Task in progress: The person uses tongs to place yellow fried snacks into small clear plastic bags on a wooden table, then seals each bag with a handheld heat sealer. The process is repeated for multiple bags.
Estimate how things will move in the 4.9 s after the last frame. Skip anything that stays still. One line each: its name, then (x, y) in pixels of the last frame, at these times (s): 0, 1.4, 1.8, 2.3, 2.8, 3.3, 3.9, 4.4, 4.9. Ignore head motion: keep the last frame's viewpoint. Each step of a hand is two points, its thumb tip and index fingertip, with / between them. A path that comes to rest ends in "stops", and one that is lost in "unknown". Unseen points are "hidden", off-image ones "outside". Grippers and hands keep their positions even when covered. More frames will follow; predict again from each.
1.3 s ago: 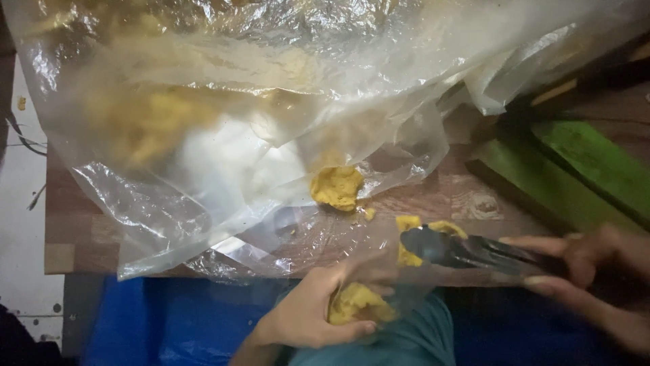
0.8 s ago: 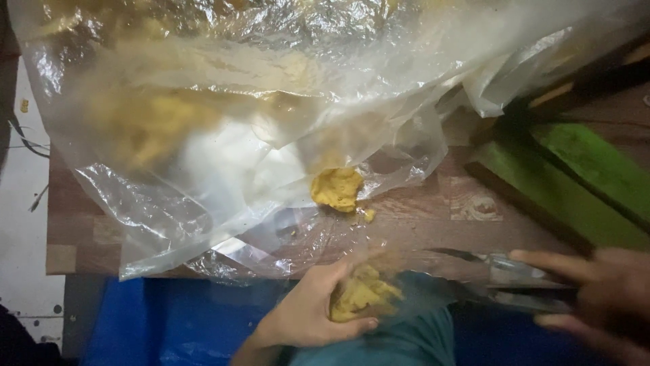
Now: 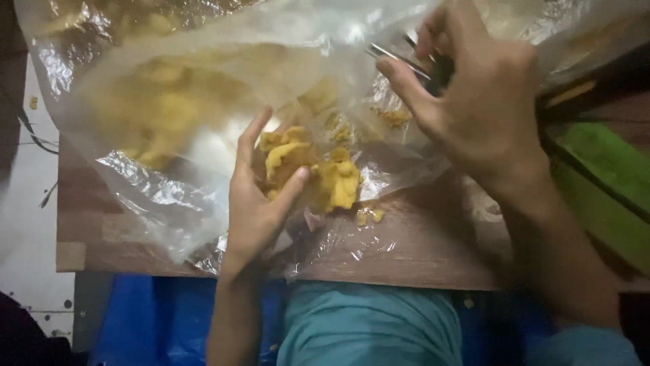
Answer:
metal tongs: (411, 61) (457, 102) (415, 135) (455, 156) (503, 215) (512, 254) (505, 216) (459, 224) (472, 219)
small clear plastic bag of yellow snacks: (289, 158) (279, 125) (326, 237) (359, 268) (375, 284) (379, 273) (361, 235) (348, 242) (357, 241)
yellow fried snack piece: hidden (445, 54) (433, 93) (421, 130) (449, 171) (395, 231) hidden hidden hidden
left hand: (308, 168)/(269, 108) (298, 144)/(264, 77) (338, 262)/(324, 200) (373, 296)/(369, 233) (384, 317)/(396, 251) (389, 314)/(395, 238) (348, 228)/(368, 188) (306, 209)/(353, 200) (323, 219)/(360, 209)
right hand: (377, 64)/(419, 54) (473, 127)/(495, 134) (402, 136)/(425, 124) (484, 177)/(521, 189) (550, 241)/(590, 245) (579, 298)/(550, 250) (530, 253)/(554, 238) (443, 244)/(471, 201) (495, 228)/(478, 236)

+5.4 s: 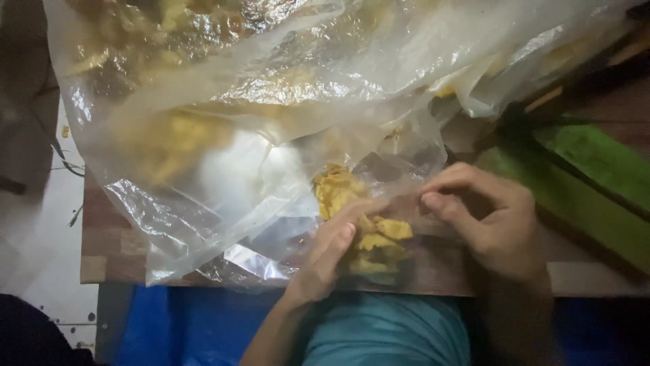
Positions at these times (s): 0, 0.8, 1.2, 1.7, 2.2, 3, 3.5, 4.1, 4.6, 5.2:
small clear plastic bag of yellow snacks: (381, 236) (409, 181) (405, 186) (402, 180) (406, 179) (555, 217) outside outside outside outside
left hand: (350, 227)/(384, 203) (361, 138)/(338, 120) (356, 152)/(353, 145) (363, 140)/(360, 125) (352, 143)/(353, 141) (517, 183)/(520, 184) outside outside outside outside
right hand: (426, 197)/(422, 197) (471, 130)/(498, 111) (469, 140)/(472, 141) (456, 134)/(461, 121) (467, 136)/(485, 136) (647, 216)/(643, 221) outside outside outside outside

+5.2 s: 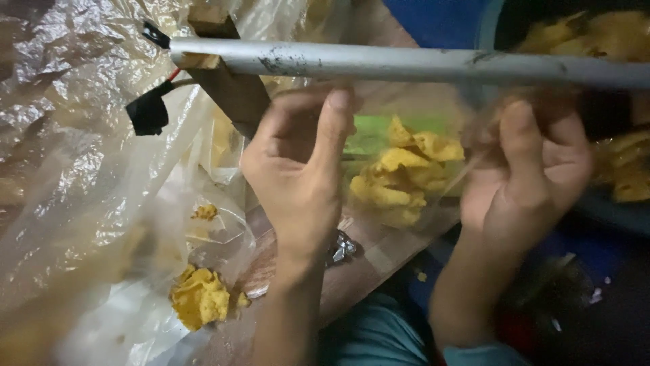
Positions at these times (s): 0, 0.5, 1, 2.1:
small clear plastic bag of yellow snacks: (406, 163) (382, 220) (374, 266) (451, 298)
left hand: (340, 97)/(344, 101) (339, 207)/(340, 207) (366, 244)/(369, 244) (440, 324)/(436, 280)
right hand: (512, 111)/(519, 98) (462, 214)/(466, 178) (380, 252)/(390, 246) (465, 317)/(437, 269)

